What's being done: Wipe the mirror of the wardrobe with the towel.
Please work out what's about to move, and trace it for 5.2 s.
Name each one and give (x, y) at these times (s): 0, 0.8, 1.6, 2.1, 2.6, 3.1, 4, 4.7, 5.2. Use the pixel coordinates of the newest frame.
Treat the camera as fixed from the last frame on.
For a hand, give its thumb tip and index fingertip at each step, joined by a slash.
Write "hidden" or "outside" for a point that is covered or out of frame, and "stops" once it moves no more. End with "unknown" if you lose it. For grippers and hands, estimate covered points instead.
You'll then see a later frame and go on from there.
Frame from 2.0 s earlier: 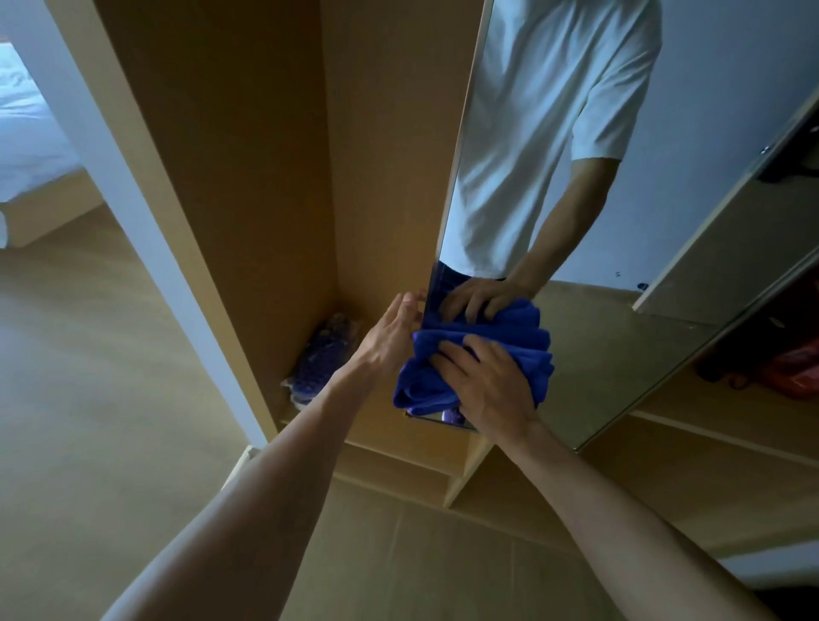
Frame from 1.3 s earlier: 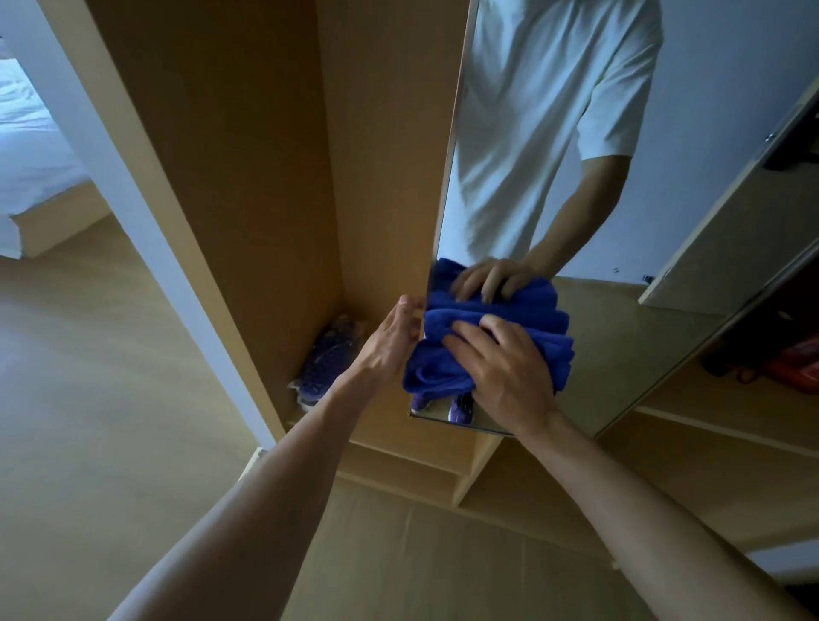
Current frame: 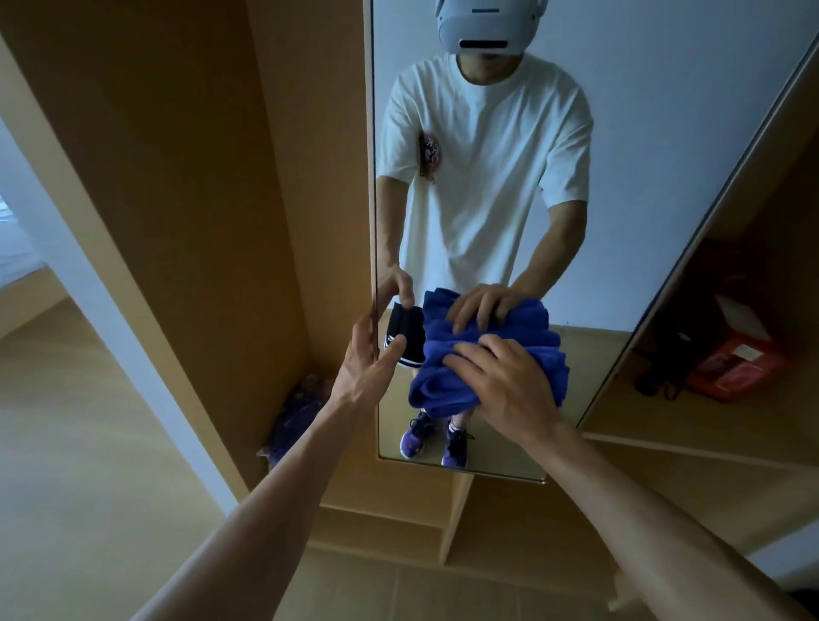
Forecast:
blue towel: (484, 371) (526, 333) (550, 330) (579, 271) (570, 318) (594, 313) (581, 340) (575, 347) (604, 296)
left hand: (405, 338)/(382, 307) (422, 332)/(376, 287) (429, 315)/(369, 275) (436, 321)/(373, 280) (471, 337)/(456, 267) (485, 330)/(499, 266) (523, 412)/(507, 359) (482, 375)/(489, 372) (512, 363)/(453, 374)
right hand: (472, 376)/(455, 355) (518, 341)/(492, 316) (537, 334)/(514, 313) (580, 274)/(545, 242) (559, 330)/(534, 300) (575, 321)/(558, 288) (561, 335)/(540, 319) (554, 341)/(532, 328) (583, 291)/(564, 271)

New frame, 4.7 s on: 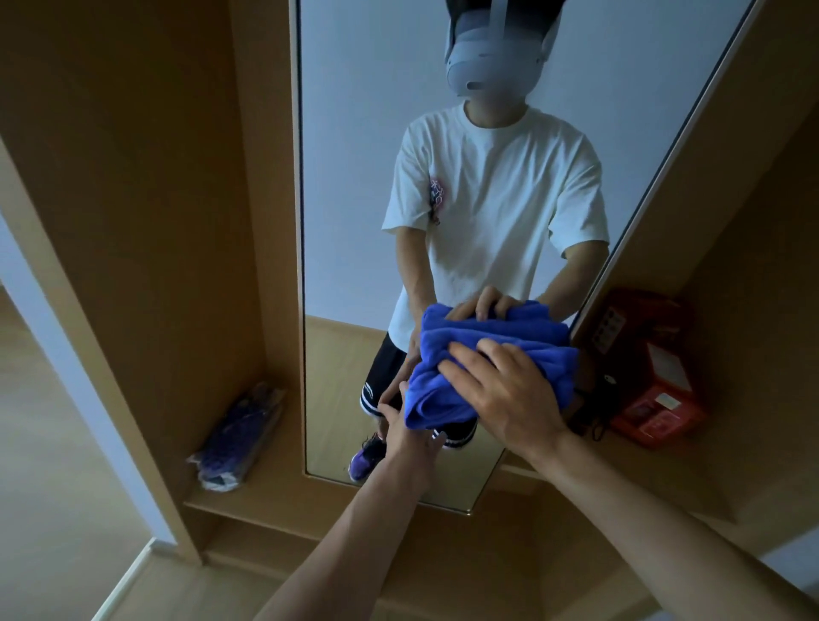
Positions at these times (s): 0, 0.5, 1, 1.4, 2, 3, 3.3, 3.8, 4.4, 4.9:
blue towel: (485, 378) (509, 330) (521, 324) (491, 399) (498, 390) (534, 380) (555, 368) (530, 413) (510, 438) (528, 403)
left hand: (404, 398)/(416, 397) (435, 389)/(382, 395) (446, 427)/(391, 374) (440, 428)/(410, 376) (437, 429)/(405, 376) (449, 435)/(450, 368) (446, 445)/(452, 370) (440, 464)/(445, 397) (425, 467)/(435, 402) (423, 476)/(437, 408)
right hand: (466, 369)/(449, 355) (490, 323)/(476, 302) (500, 327)/(488, 298) (476, 397)/(458, 380) (485, 388)/(468, 368) (526, 379)/(508, 352) (542, 370)/(529, 340) (518, 418)/(501, 392) (501, 450)/(482, 419) (513, 407)/(501, 377)

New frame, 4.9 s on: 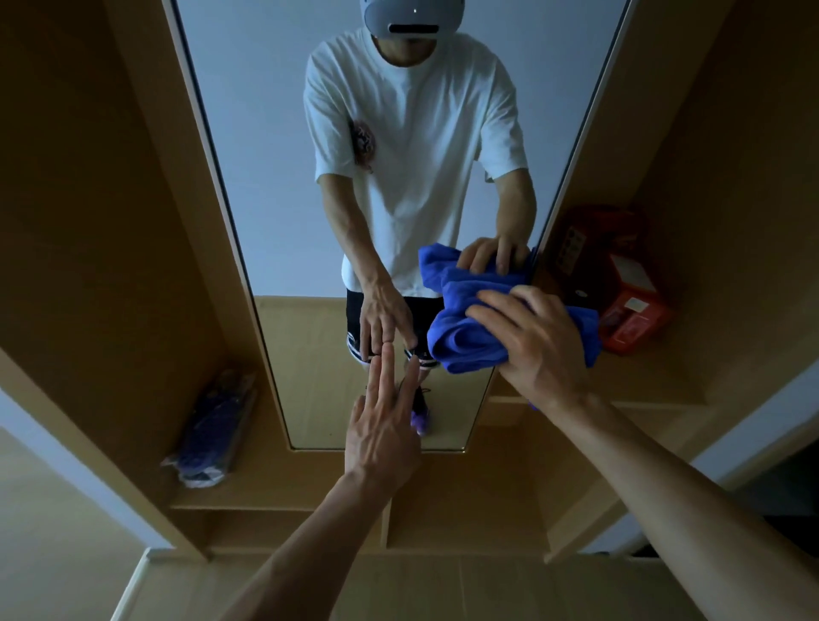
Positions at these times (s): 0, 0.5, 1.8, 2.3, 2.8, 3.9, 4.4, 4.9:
blue towel: (507, 325) (490, 372) (484, 388) (486, 374) (476, 376) (451, 385) (427, 379) (440, 325)
left hand: (412, 422)/(414, 351) (430, 423)/(422, 375) (424, 394)/(421, 363) (418, 398)/(424, 371) (413, 400)/(419, 373) (395, 420)/(406, 399) (396, 423)/(405, 397) (399, 429)/(406, 401)
right hand: (492, 333)/(476, 303) (479, 382)/(464, 355) (473, 383)/(456, 372) (477, 372)/(460, 357) (469, 372)/(447, 355) (445, 383)/(420, 370) (420, 379)/(395, 364) (433, 324)/(416, 298)

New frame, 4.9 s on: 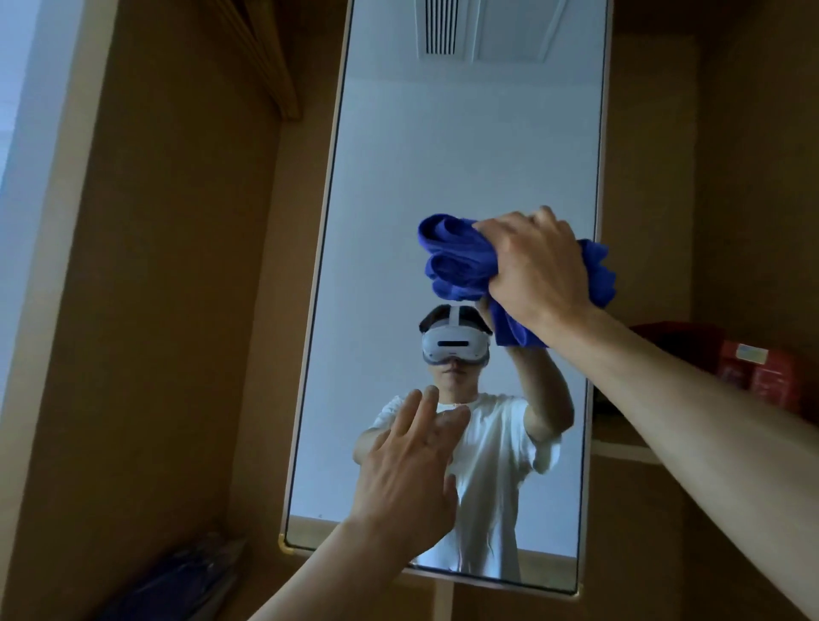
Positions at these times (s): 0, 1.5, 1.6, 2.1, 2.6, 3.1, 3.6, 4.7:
blue towel: (509, 269) (538, 315) (544, 334) (580, 368) (578, 497) (586, 465) (591, 495) (564, 551)
left hand: (461, 462)/(473, 396) (464, 494)/(464, 418) (463, 494)/(467, 420) (466, 503)/(476, 428) (477, 514)/(474, 429) (469, 514)/(475, 433) (482, 553)/(487, 466) (455, 566)/(456, 476)
right hand: (502, 263)/(482, 230) (527, 318)/(498, 280) (532, 340)/(503, 303) (579, 380)/(544, 338) (568, 502)/(536, 465) (578, 462)/(548, 427) (579, 488)/(548, 455) (553, 550)/(520, 512)

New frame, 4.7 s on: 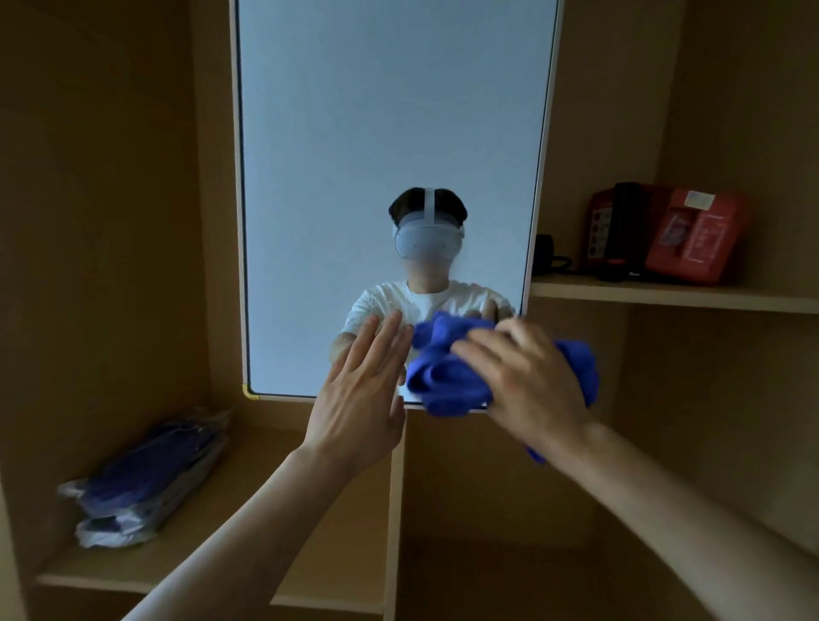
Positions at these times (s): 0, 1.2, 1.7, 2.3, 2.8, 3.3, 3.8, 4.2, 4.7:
blue towel: (499, 374) (452, 361) (431, 371) (427, 249) (415, 397) (398, 313) (386, 389) (389, 280) (377, 398)
left hand: (405, 395)/(404, 321) (358, 394)/(374, 322) (352, 401)/(362, 335) (328, 400)/(333, 325) (328, 402)/(331, 327) (323, 382)/(326, 324) (295, 417)/(310, 343) (280, 397)/(284, 329) (294, 399)/(276, 333)
right hand: (490, 374)/(462, 347) (441, 358)/(414, 342) (423, 374)/(397, 351) (422, 260)/(399, 220) (401, 396)/(381, 378) (393, 310)/(367, 288) (375, 390)/(353, 368) (388, 280)/(362, 256) (362, 400)/(344, 382)

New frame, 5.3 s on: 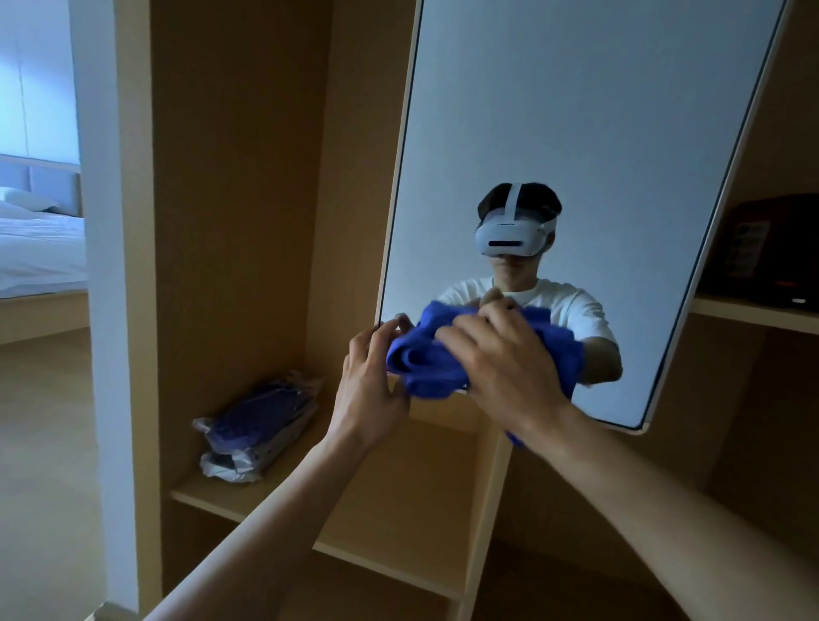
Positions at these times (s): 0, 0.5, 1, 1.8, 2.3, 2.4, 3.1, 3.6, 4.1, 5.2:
blue towel: (480, 356) (479, 329) (452, 383) (435, 353) (431, 394) (432, 393) (432, 388) (470, 280) (559, 154) (667, 289)
left hand: (403, 389)/(396, 325) (365, 391)/(383, 329) (368, 374)/(366, 322) (338, 319)/(373, 321) (328, 315)/(370, 320) (342, 316)/(379, 322) (373, 277)/(392, 315) (377, 245)/(412, 272) (374, 251)/(389, 268) (434, 277)/(391, 264)
right hand: (469, 352)/(451, 334) (471, 323)/(451, 301) (429, 380)/(415, 366) (411, 343)/(393, 333) (404, 398)/(390, 382) (405, 399)/(388, 382) (421, 410)/(399, 373) (463, 270)/(441, 244) (556, 158)/(548, 107) (662, 300)/(647, 247)

